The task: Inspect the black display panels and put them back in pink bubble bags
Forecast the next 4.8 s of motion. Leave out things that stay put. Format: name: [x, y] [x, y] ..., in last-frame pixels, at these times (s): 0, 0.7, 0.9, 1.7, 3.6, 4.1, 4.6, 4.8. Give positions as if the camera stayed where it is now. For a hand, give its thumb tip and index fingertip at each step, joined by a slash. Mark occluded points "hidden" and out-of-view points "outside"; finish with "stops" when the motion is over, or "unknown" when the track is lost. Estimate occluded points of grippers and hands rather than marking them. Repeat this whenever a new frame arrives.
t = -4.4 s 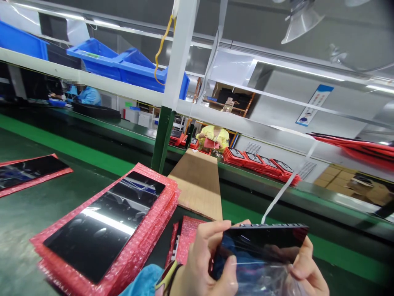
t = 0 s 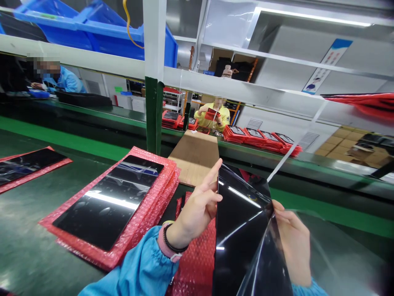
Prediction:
black display panel: [246, 238] [221, 250] [213, 251] [214, 262] [116, 193] stops
black display panel: hidden hidden hidden hidden [200, 240] [206, 233] [233, 211] [236, 217]
pink bubble bag: [198, 259] [198, 259] [198, 259] [189, 282] [112, 200] stops
left hand: [224, 198]/[222, 161] [195, 199]/[186, 186] [184, 227]/[181, 213] [201, 237]/[200, 208] [174, 265]/[184, 236] [173, 276]/[181, 231] [188, 231]/[186, 205] [196, 213]/[189, 191]
right hand: [275, 209]/[276, 207] [238, 208]/[236, 199] unknown

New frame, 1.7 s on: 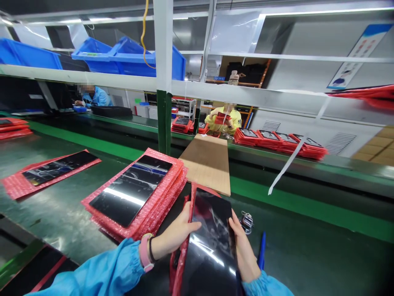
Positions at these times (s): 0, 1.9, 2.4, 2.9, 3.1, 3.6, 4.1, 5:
black display panel: [211, 245] [132, 183] stops
black display panel: hidden [204, 235] [209, 226] [231, 204] [234, 210] [239, 209] [228, 193] [231, 199]
pink bubble bag: [185, 251] [129, 190] stops
left hand: [201, 225]/[203, 202] [180, 254]/[190, 230] [178, 263]/[187, 225] [190, 218]/[189, 198] [194, 201]/[192, 184] [210, 187]/[201, 168] [206, 161]/[204, 158] [199, 164]/[200, 158]
right hand: [229, 217]/[225, 206] [220, 221]/[222, 231] [224, 223]/[223, 217] [258, 214]/[256, 201] [267, 218]/[262, 204] [269, 223]/[264, 203] [310, 236]/[297, 224] [244, 222]/[224, 213]

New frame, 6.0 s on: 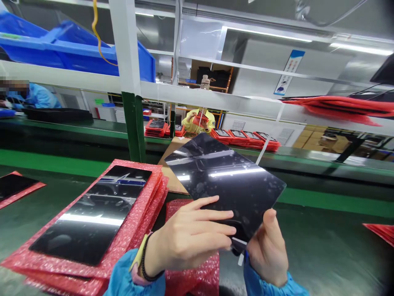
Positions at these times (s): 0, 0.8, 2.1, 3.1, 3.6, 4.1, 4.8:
black display panel: [227, 185] [232, 188] [192, 171] [198, 178] [197, 180] [200, 197] [194, 204]
left hand: [220, 240]/[247, 247] [180, 169]/[178, 171] [143, 182]/[145, 181] [146, 170]/[147, 170] [146, 170]/[146, 170] unknown
right hand: [266, 204]/[254, 185] [276, 207]/[261, 190] [225, 215]/[240, 184] [228, 233]/[227, 194] [223, 240]/[226, 197] [236, 232]/[228, 225] unknown

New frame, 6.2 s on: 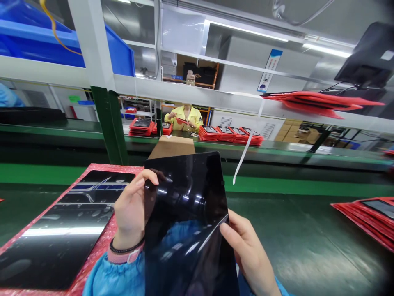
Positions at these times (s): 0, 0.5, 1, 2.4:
black display panel: [188, 226] [189, 228] [191, 224] [231, 233]
left hand: [145, 179]/[154, 186] [149, 183]/[158, 191] [156, 196]/[155, 203] [192, 241]/[150, 185]
right hand: [220, 222]/[206, 219] [207, 236]/[206, 231] [215, 231]/[245, 217] [263, 216]/[268, 242]

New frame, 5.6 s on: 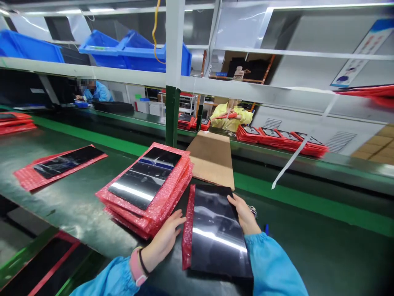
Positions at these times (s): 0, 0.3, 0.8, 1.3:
black display panel: [219, 230] [213, 230] [216, 231] [200, 220]
pink bubble bag: [189, 230] [189, 230] [189, 230] [244, 252]
left hand: [185, 218]/[183, 210] [192, 214]/[187, 210] [204, 212]/[202, 212] [190, 195]/[190, 194]
right hand: [229, 190]/[225, 189] [223, 195]/[220, 195] [239, 207]/[234, 205] [255, 265]/[258, 293]

